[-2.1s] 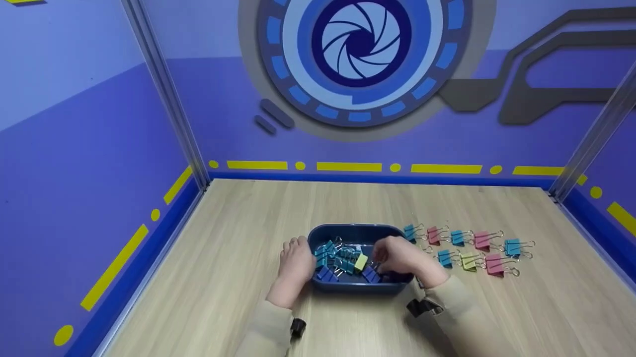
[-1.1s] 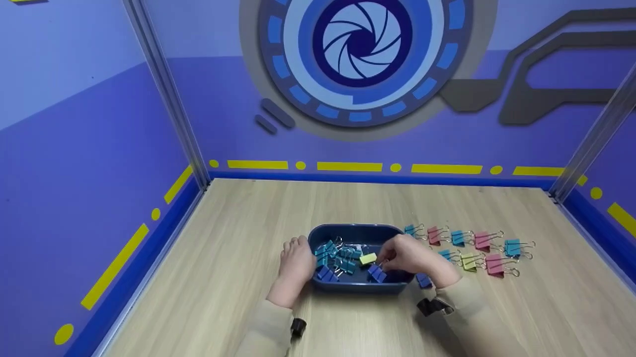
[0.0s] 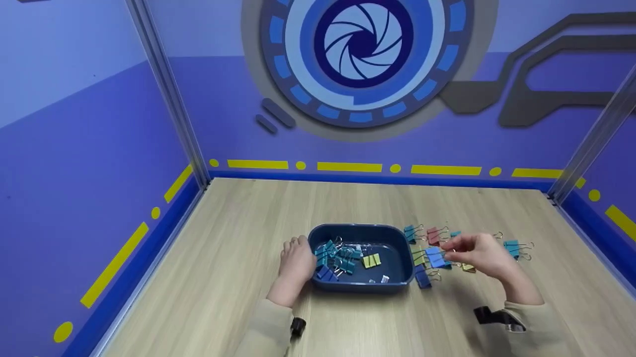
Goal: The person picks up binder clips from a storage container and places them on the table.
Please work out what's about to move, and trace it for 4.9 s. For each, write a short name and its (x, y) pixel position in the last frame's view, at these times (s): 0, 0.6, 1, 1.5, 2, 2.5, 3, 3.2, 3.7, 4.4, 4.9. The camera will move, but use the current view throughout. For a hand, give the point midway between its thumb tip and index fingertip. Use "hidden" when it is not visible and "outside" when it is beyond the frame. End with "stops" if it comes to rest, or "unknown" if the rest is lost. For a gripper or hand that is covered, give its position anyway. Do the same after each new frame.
blue binder clip: (435, 258) (455, 275) (448, 279) stops
yellow binder clip: (372, 261) (372, 261) (372, 261) (372, 261) (372, 261) (372, 261) (377, 264) (375, 266) (374, 269) (375, 263) (401, 257)
right hand: (446, 257) (465, 275) (459, 279) (460, 271) (418, 249) (380, 254) (380, 255) (384, 261) (380, 267) (382, 262) (411, 257)

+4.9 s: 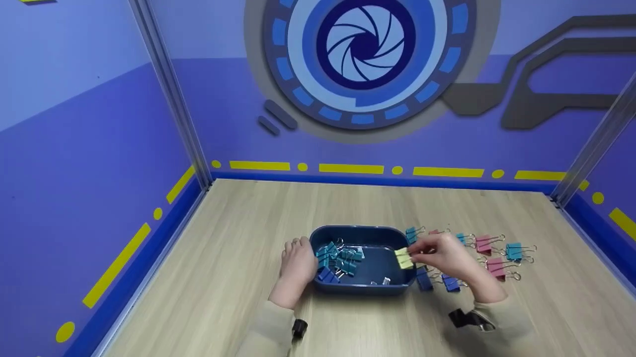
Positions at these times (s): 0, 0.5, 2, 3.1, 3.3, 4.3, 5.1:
yellow binder clip: (403, 259) (448, 260) (476, 285) hidden hidden (477, 286) (477, 286)
right hand: (413, 259) (458, 261) (485, 285) (415, 256) (386, 255) (354, 265) (361, 261)

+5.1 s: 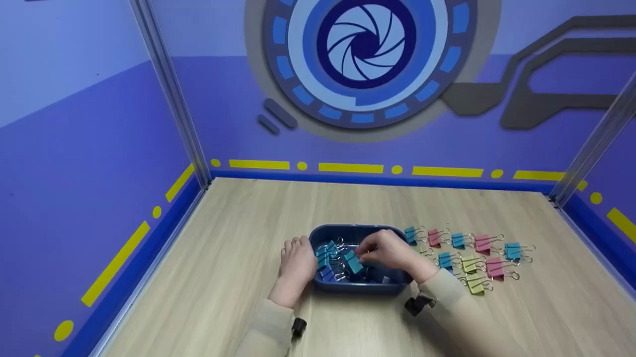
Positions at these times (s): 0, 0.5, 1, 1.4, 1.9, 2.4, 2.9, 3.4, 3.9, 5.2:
teal binder clip: (352, 262) (354, 249) (378, 246) (425, 248) (483, 259) (506, 290) (501, 288) stops
right hand: (360, 260) (364, 248) (389, 245) (436, 248) (495, 259) (514, 287) (508, 288) (507, 282) (459, 248) (368, 261)

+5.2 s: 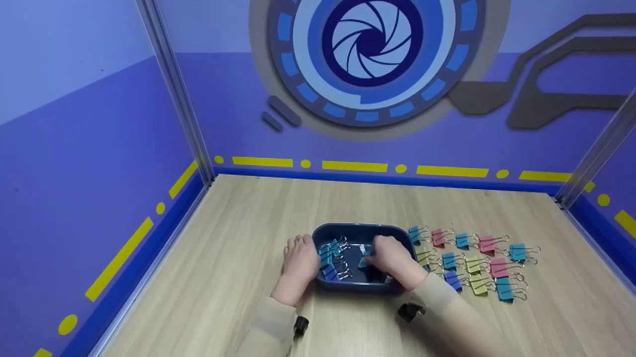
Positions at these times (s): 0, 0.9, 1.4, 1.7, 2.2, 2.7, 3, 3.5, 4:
teal binder clip: (365, 260) (366, 256) (374, 252) (391, 255) (428, 276) (431, 304) stops
right hand: (371, 260) (374, 256) (385, 253) (401, 255) (436, 275) (440, 302) (439, 300) (440, 287) (408, 258)

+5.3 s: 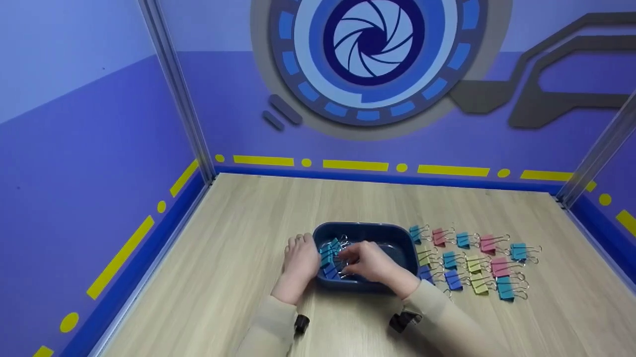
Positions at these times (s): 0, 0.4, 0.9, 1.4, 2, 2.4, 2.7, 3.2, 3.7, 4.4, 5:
blue binder clip: (331, 271) (332, 272) (336, 269) (359, 259) (419, 273) (462, 291) (466, 302) stops
right hand: (344, 266) (340, 271) (344, 267) (370, 257) (430, 272) (467, 289) (476, 302) (471, 301) (470, 298) (426, 255) (381, 248)

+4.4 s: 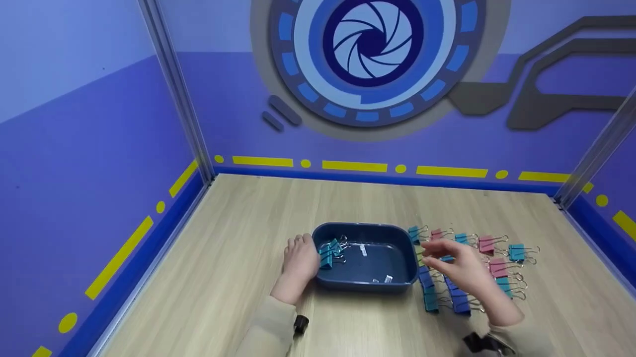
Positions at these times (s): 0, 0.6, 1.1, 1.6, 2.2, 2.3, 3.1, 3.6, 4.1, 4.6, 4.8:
teal binder clip: (326, 258) (326, 258) (326, 258) (326, 258) (325, 258) (325, 258) (345, 251) (393, 259) (453, 278) (500, 304) (500, 306)
right hand: (425, 256) (380, 248) (355, 248) (339, 252) (335, 258) (335, 258) (357, 251) (405, 258) (467, 277) (512, 301) (513, 306)

